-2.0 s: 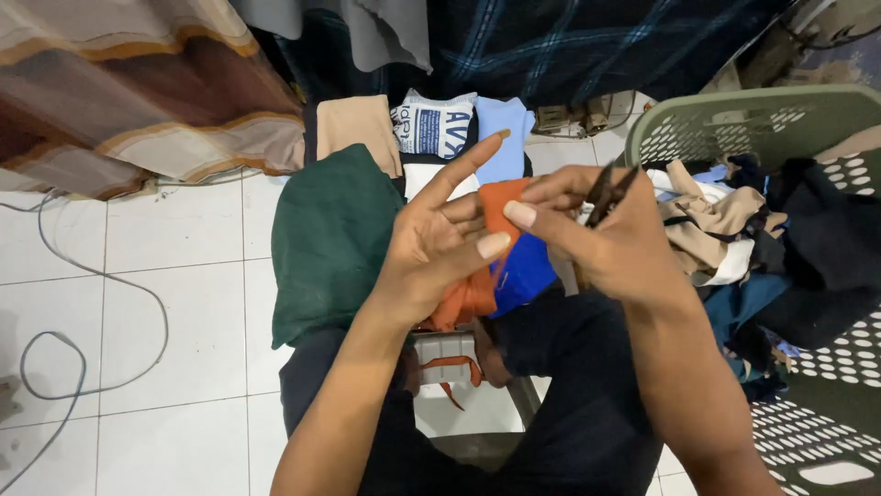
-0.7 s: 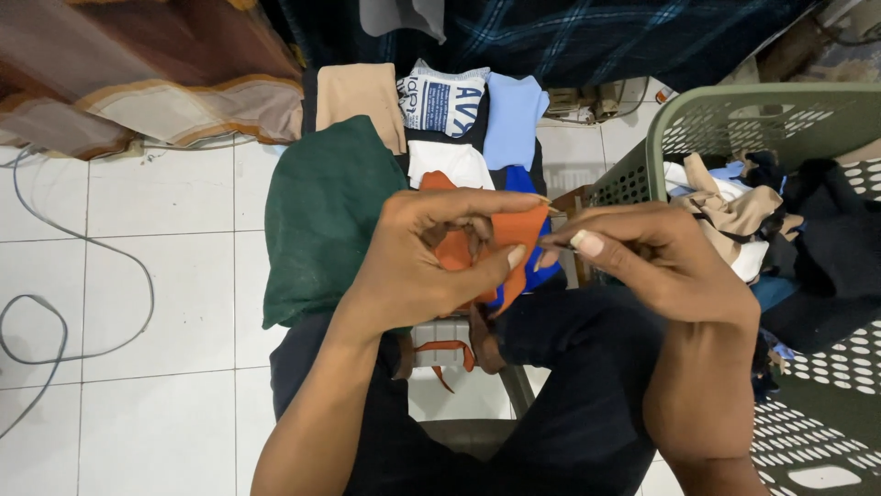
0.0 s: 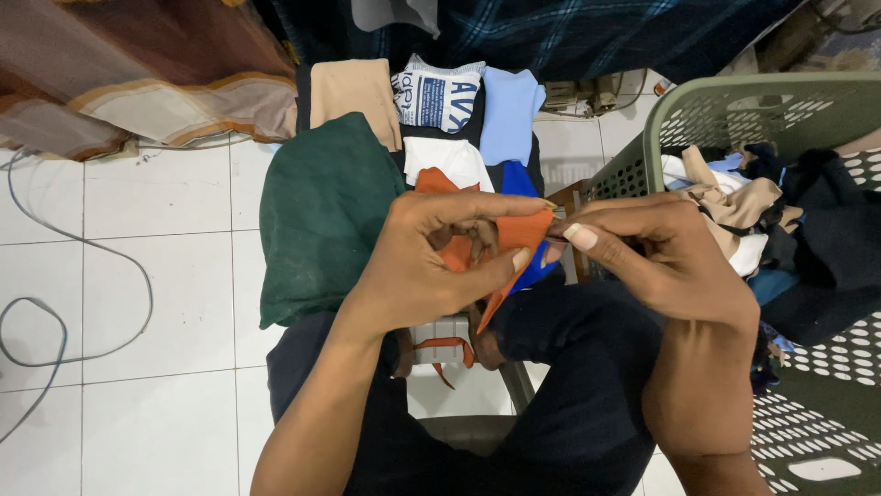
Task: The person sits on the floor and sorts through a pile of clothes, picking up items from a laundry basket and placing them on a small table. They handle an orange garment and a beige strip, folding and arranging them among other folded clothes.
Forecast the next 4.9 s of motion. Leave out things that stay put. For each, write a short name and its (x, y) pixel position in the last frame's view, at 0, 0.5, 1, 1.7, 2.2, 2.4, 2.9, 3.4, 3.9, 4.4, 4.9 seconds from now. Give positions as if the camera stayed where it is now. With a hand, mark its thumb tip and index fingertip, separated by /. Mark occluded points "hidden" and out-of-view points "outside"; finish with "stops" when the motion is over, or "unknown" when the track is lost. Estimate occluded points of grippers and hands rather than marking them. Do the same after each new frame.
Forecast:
black thread snips: (557, 237) (558, 238) (557, 237) (557, 235) (556, 233) (556, 233) (557, 232) (560, 230) (562, 227) (610, 236) (618, 238)
right hand: (574, 233)/(551, 252) (570, 236)/(560, 261) (565, 237)/(557, 266) (564, 237)/(559, 269) (563, 234)/(566, 272) (563, 236)/(563, 272) (565, 234)/(556, 270) (564, 234)/(554, 267) (559, 233)/(548, 258) (563, 230)/(555, 242) (562, 231)/(581, 243)

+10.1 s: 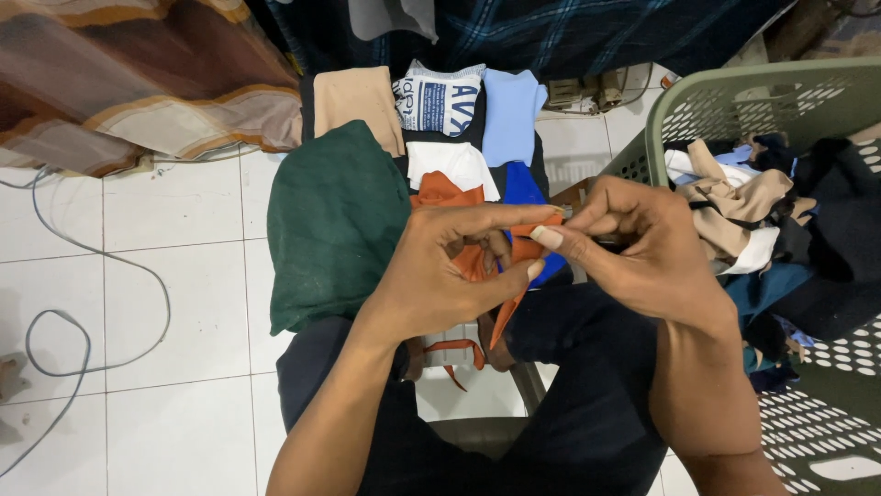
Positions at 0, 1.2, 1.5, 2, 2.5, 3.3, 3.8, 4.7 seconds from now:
black thread snips: (606, 238) (595, 232) (596, 240) (611, 214) (597, 210) (561, 208) (472, 184) (452, 166)
orange fabric strip: (523, 248) (526, 249) (519, 249) (516, 251) (515, 279) (507, 273) (470, 248) (448, 243)
left hand: (541, 261)/(556, 213) (539, 263)/(556, 211) (538, 264)/(550, 203) (532, 259)/(544, 199) (527, 253)/(534, 182) (501, 295)/(445, 256) (470, 275)/(469, 279) (445, 283)/(448, 297)
right hand: (546, 234)/(574, 251) (545, 233)/(566, 251) (565, 240)/(583, 249) (537, 234)/(542, 186) (524, 208)/(533, 207) (508, 229)/(510, 235) (459, 201)/(464, 205) (447, 176)/(447, 176)

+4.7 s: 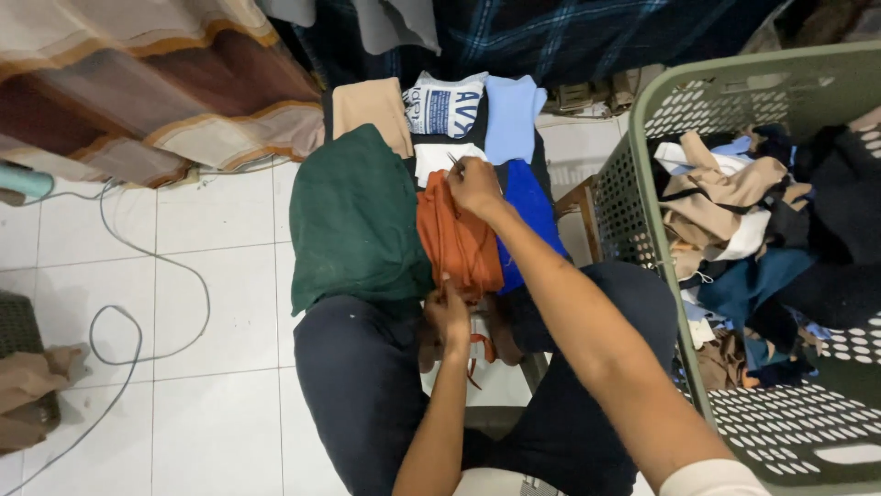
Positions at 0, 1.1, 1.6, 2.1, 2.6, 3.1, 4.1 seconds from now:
black thread snips: (456, 164) hidden hidden hidden hidden hidden (716, 176)
teal fabric scrap: (750, 282) (750, 282) (750, 282) (749, 203) outside outside outside
large black fabric piece: (840, 234) (840, 234) (840, 234) (840, 234) (840, 234) (858, 227) (699, 118)
left hand: (451, 273)/(455, 287) (538, 257)/(548, 273) (526, 268)/(531, 283) (529, 272)/(534, 287) (525, 278)/(528, 290) (519, 281)/(520, 290) (538, 291)/(536, 301)
right hand: (451, 173)/(452, 174) (814, 323)/(820, 329) (768, 298)/(813, 328) (735, 188)/(727, 190) (818, 188)/(830, 196) (857, 283)/outside (682, 177)/(716, 138)

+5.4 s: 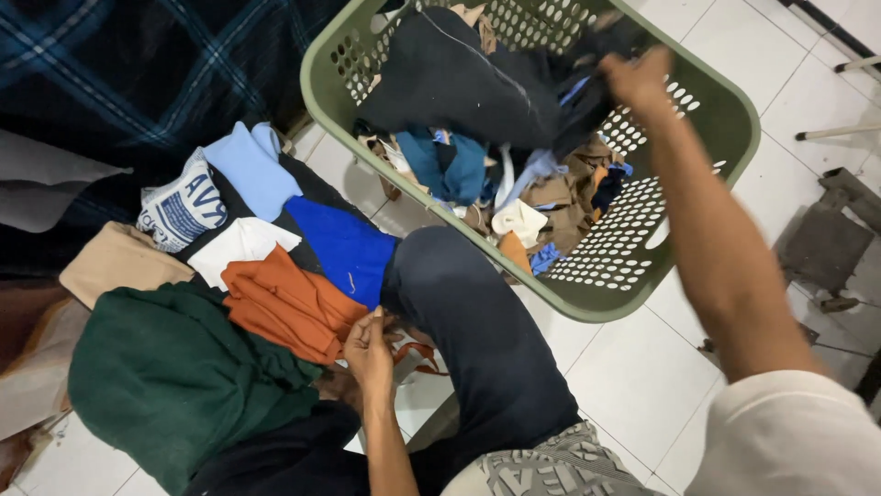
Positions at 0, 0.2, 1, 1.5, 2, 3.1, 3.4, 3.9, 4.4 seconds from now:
black thread snips: hidden hidden hidden hidden hidden (540, 50) outside (426, 93) (309, 258)
orange fabric strip: hidden hidden hidden hidden (515, 63) (513, 60) (541, 4) (345, 195) (266, 337)
teal fabric scrap: (447, 163) (447, 163) (447, 163) (581, 142) (552, 214) stops
large black fabric piece: (461, 85) (458, 85) (445, 85) (587, 71) (559, 117) (571, 149) stops
left hand: (377, 311)/(384, 313) (380, 310)/(386, 312) (362, 320)/(367, 320) (359, 317)/(365, 317) (363, 317)/(365, 319) (364, 317)/(373, 320) (368, 314)/(377, 317) (348, 270)/(334, 237) (227, 349)/(228, 335)

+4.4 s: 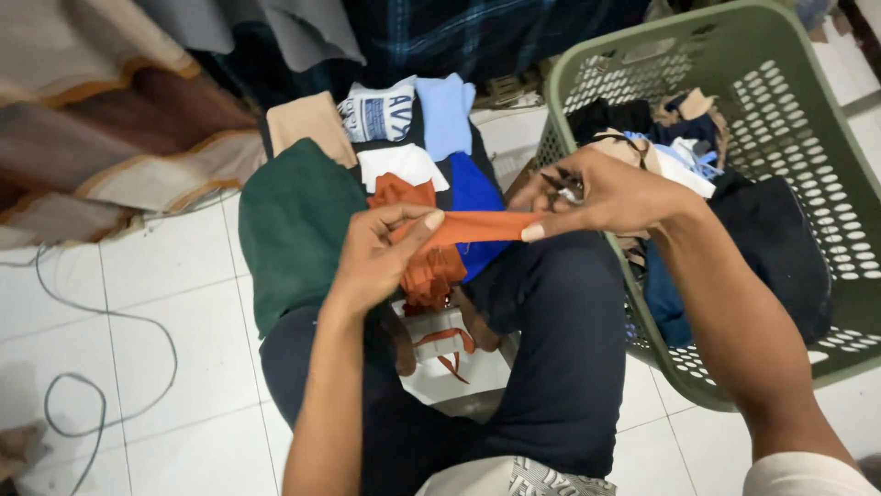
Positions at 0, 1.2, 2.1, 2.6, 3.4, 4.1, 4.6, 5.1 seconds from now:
black thread snips: (564, 185) (521, 109) (493, 173) (478, 188) (481, 177) (458, 212) stops
orange fabric strip: (479, 226) (404, 180) (435, 207) (423, 220) (426, 228) (404, 227) stops
left hand: (440, 218)/(444, 210) (354, 216)/(355, 241) (417, 255)/(402, 198) (432, 239)/(426, 228) (434, 250)/(431, 210) (423, 241)/(410, 198) (420, 228)/(409, 197) (421, 233)/(407, 201)
right hand: (524, 235)/(520, 213) (469, 110)/(494, 128) (440, 193)/(447, 185) (429, 213)/(424, 199) (426, 194)/(430, 196) (427, 203)/(446, 242) (434, 205)/(440, 237) (443, 213)/(450, 243)

